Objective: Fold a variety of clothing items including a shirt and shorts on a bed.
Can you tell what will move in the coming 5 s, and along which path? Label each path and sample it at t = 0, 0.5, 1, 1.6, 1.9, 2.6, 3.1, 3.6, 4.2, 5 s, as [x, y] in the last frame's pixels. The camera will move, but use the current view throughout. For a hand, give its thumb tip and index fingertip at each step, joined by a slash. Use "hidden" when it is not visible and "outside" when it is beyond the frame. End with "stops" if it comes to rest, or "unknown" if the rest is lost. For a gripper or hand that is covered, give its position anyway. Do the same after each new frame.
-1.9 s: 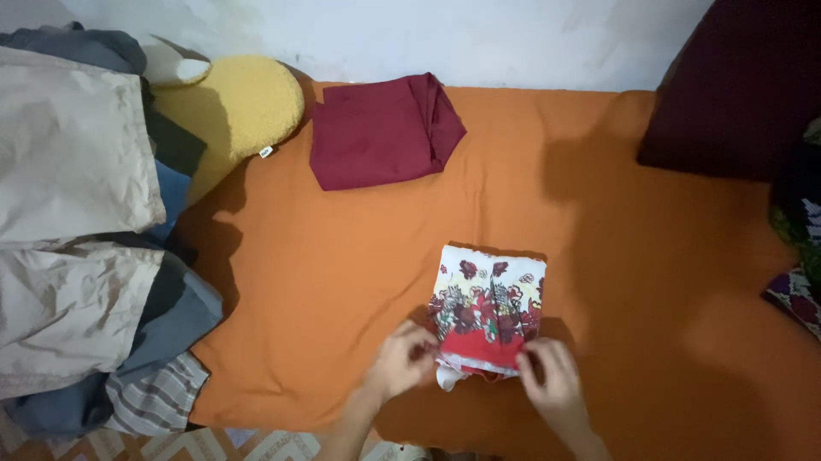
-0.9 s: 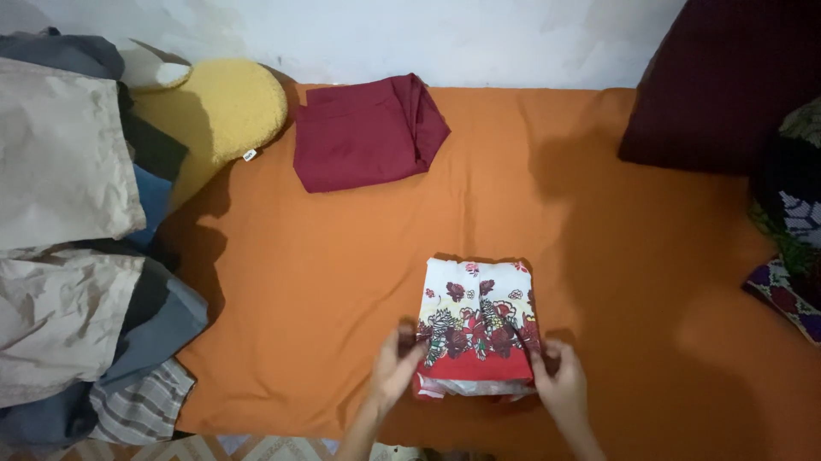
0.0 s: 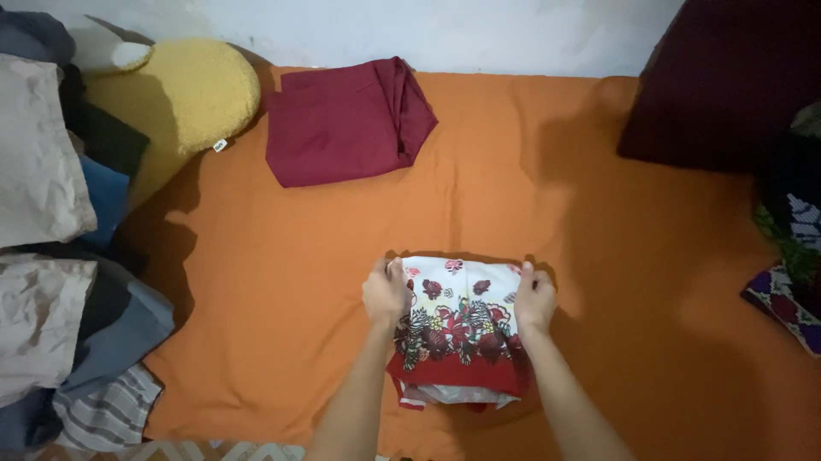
left hand: [397, 259]/[392, 267] [447, 321]/[438, 285] [418, 276]/[415, 248] [400, 262]/[393, 256] [430, 306]/[420, 282] [411, 343]/[402, 331] [424, 357]/[400, 355] [435, 350]/[423, 348] [421, 367]/[415, 363] [411, 332]/[403, 335]
right hand: [528, 265]/[525, 281] [447, 331]/[462, 288] [498, 269]/[501, 252] [520, 254]/[524, 258] [463, 309]/[466, 275] [509, 351]/[512, 360] [513, 349]/[516, 350] [525, 356]/[521, 360] [518, 372]/[524, 362] [513, 326]/[521, 322]

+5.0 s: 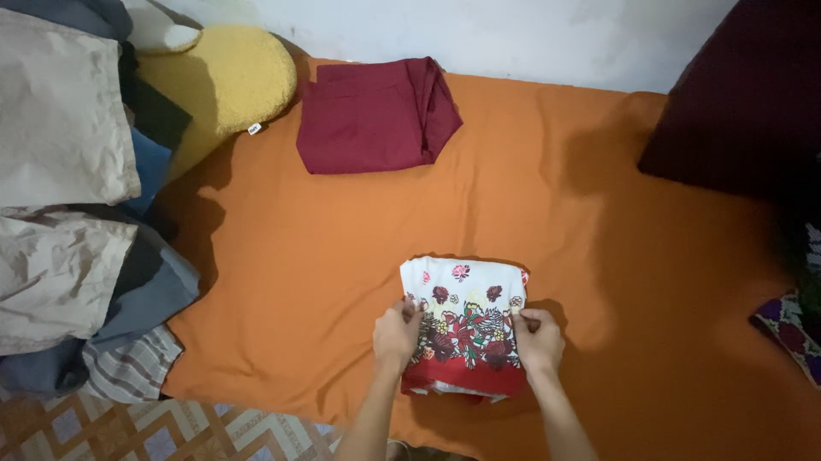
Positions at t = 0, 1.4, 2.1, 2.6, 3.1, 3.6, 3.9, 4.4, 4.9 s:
red and white floral shirt: [464, 328] [465, 325] [464, 326] [466, 327] [463, 333] [458, 339] [449, 333] [375, 202] [378, 250]
left hand: [420, 312]/[411, 314] [415, 360]/[414, 365] [396, 373]/[390, 352] [464, 345]/[453, 304] [470, 372]/[454, 311] [427, 298]/[433, 252] [416, 290]/[420, 266] [267, 212]/[287, 199] [277, 283]/[294, 256]
right hand: [516, 316]/[524, 313] [513, 368]/[515, 360] [549, 363]/[545, 363] [515, 354]/[538, 321] [472, 357]/[481, 321] [501, 290]/[503, 288] [506, 256]/[495, 276] [387, 224]/[391, 223] [379, 281]/[382, 279]

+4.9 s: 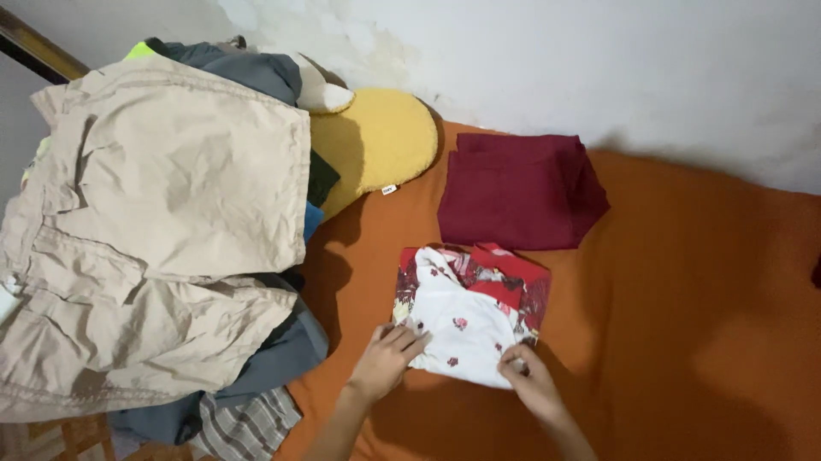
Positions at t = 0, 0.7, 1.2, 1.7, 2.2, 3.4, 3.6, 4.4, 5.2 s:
red and white floral shirt: [470, 315] [477, 313] [429, 274] stops
beige shorts: [151, 243] [151, 243] [151, 243] [151, 243] [138, 263] [668, 262] [727, 309] [768, 348] [670, 357]
left hand: [407, 360]/[428, 335] [449, 340]/[447, 304] [262, 322]/[250, 278] [43, 356]/outside outside outside outside [793, 338]/[776, 270] [723, 314]/[770, 335]
right hand: [499, 366]/[503, 364] [471, 352]/[481, 318] [362, 315]/[350, 261] [234, 278]/[223, 242] [241, 233]/[237, 211] unknown

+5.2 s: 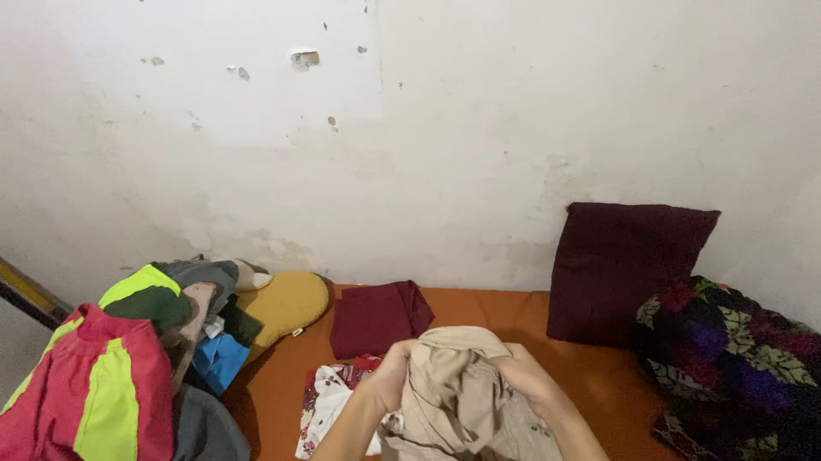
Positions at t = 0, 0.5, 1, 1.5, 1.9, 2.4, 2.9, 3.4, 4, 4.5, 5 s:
beige shorts: [462, 397] [488, 389] [496, 381] [478, 373] [445, 358] [437, 351] [472, 349] [504, 312] [471, 318] [453, 349] [397, 336]
left hand: [428, 349]/[457, 356] [451, 396]/[445, 345] [436, 329]/[449, 323] [436, 313]/[468, 322] [428, 322]/[454, 322] [414, 338]/[443, 316] [409, 315]/[416, 312] [416, 334]/[422, 344] [445, 368]/[447, 353] [374, 317]/[399, 332] [363, 272]/[404, 286]
right hand: [486, 355]/[476, 358] [490, 335]/[482, 339] [491, 342]/[501, 322] [485, 317]/[495, 297] [483, 293]/[465, 297] [464, 310]/[451, 311] [501, 289]/[488, 306] [523, 279]/[532, 266] [537, 293]/[525, 274] [588, 303]/[555, 307] [482, 313]/[467, 314]

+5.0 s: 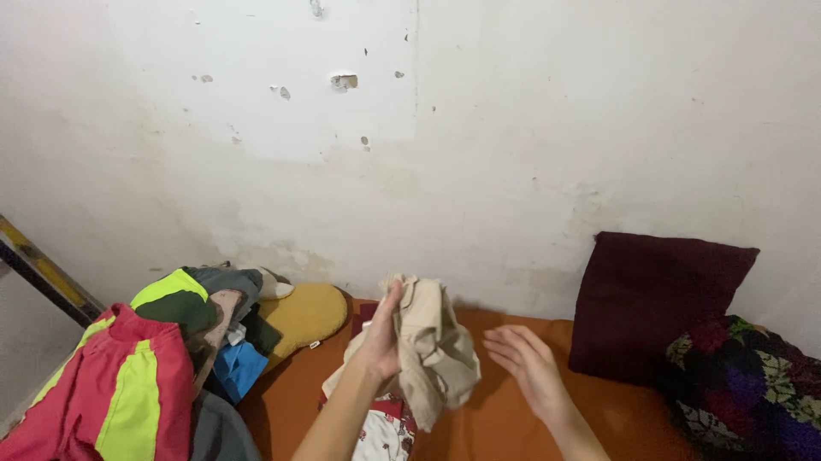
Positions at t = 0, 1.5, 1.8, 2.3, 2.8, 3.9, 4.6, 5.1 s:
beige shorts: [423, 348] [473, 360] [471, 362] [520, 363] [507, 354] [471, 360] [419, 346] [433, 369]
left hand: [396, 281]/[436, 297] [409, 280]/[444, 279] [416, 280]/[438, 288] [448, 330]/[455, 350] [424, 315]/[428, 309] [386, 314]/[387, 311] [368, 286]/[385, 293] [418, 274]/[431, 274]
right hand: [512, 331]/[495, 331] [493, 326]/[473, 329] [519, 306]/[489, 295] [518, 287]/[489, 278] [531, 283]/[509, 286] [596, 309]/[575, 312] [552, 327]/[546, 331] [472, 345]/[461, 331]

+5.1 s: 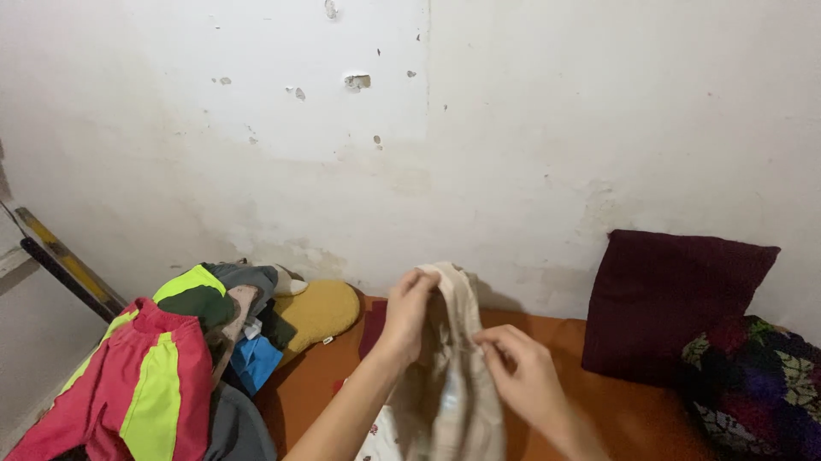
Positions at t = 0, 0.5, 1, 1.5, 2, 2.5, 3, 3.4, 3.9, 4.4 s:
beige shorts: [446, 371] [457, 344] [438, 377] [474, 377] [489, 384] [511, 379] [504, 372] [515, 421] [487, 448] [481, 450]
left hand: [431, 276]/[445, 277] [437, 279]/[435, 273] [377, 270]/[374, 272] [384, 296]/[367, 301] [404, 329]/[367, 310] [403, 337]/[401, 305] [398, 324]/[394, 302] [418, 349]/[407, 336] [440, 387]/[408, 351] [390, 425]/[379, 426]
right hand: [485, 348]/[475, 334] [479, 411]/[491, 349] [507, 458]/[493, 403] [539, 386]/[531, 352] [592, 333]/[590, 314] [605, 302]/[587, 299] [600, 353]/[612, 338] [634, 385]/[639, 375] [582, 401]/[586, 389] outside

